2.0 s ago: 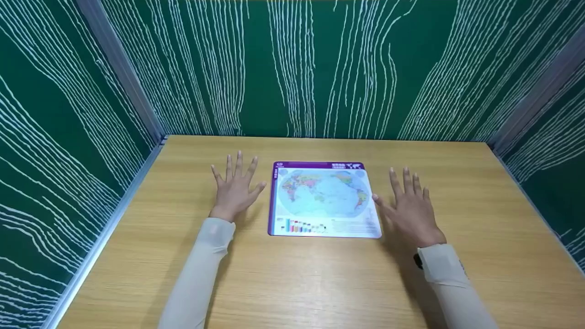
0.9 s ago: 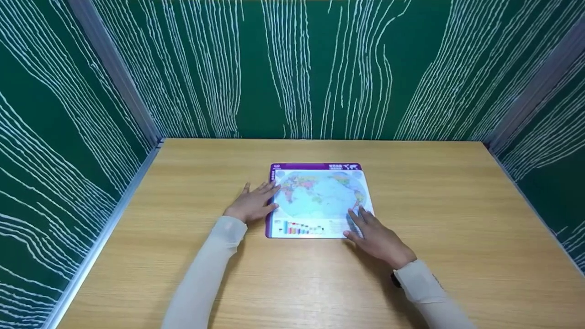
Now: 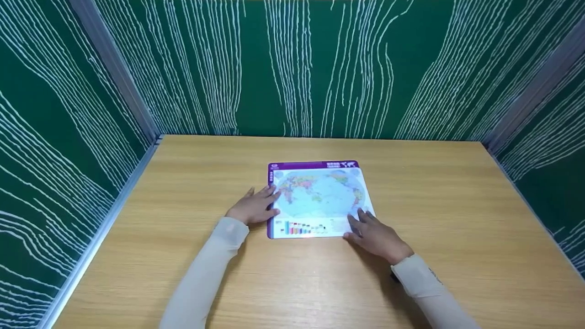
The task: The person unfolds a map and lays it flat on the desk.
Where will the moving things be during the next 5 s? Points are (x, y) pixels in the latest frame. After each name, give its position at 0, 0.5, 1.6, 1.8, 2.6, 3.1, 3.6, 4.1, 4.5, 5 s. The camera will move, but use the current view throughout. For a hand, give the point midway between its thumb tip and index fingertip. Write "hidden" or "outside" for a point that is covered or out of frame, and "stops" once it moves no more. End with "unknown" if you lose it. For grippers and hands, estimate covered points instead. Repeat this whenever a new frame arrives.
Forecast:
left hand: (293, 199) (293, 205) (297, 214) unknown
right hand: (359, 224) (361, 221) (365, 210) (365, 206) (366, 203) (366, 203) (360, 202) unknown

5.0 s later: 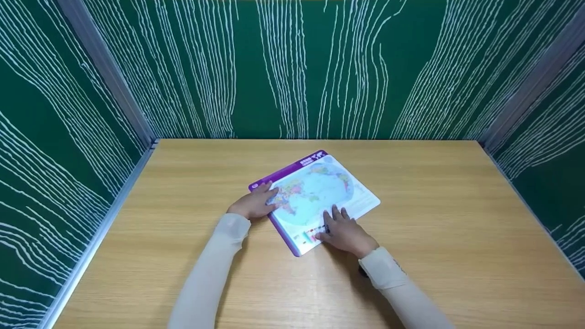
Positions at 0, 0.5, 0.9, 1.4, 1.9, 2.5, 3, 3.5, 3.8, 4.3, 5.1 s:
right hand: (333, 221) (334, 222) (335, 222) (338, 220) (342, 216) (344, 212) (346, 210) (348, 211) (345, 209) (336, 220) (335, 225)

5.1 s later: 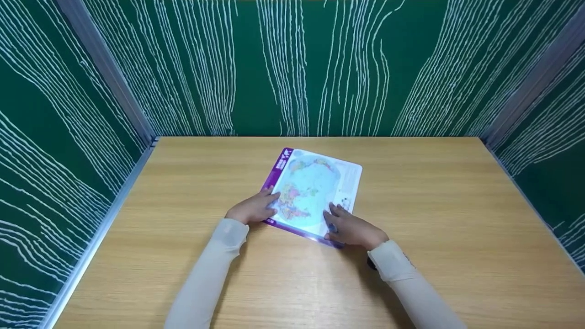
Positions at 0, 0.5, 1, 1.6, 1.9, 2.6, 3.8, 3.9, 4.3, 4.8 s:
right hand: (335, 222) (338, 221) (341, 218) (343, 214) (342, 214) (343, 213) (336, 214) unknown

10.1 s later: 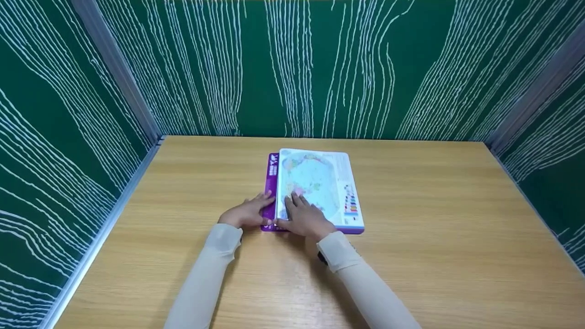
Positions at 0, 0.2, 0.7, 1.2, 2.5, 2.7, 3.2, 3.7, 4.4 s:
purple-bordered folding world map: (312, 190) (313, 189) (313, 189) (316, 188) (319, 186) (318, 185) (319, 184) stops
left hand: (287, 207) (286, 207) (286, 207) (286, 208) (278, 207) (277, 207) (271, 207) unknown
right hand: (291, 206) (293, 205) (299, 202) (307, 198) (333, 197) unknown

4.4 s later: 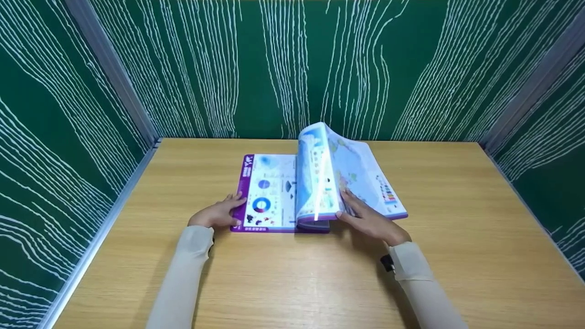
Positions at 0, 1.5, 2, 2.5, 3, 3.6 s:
purple-bordered folding world map: (316, 182) (327, 178) (328, 181) stops
right hand: (351, 200) (378, 201) (382, 207) stops

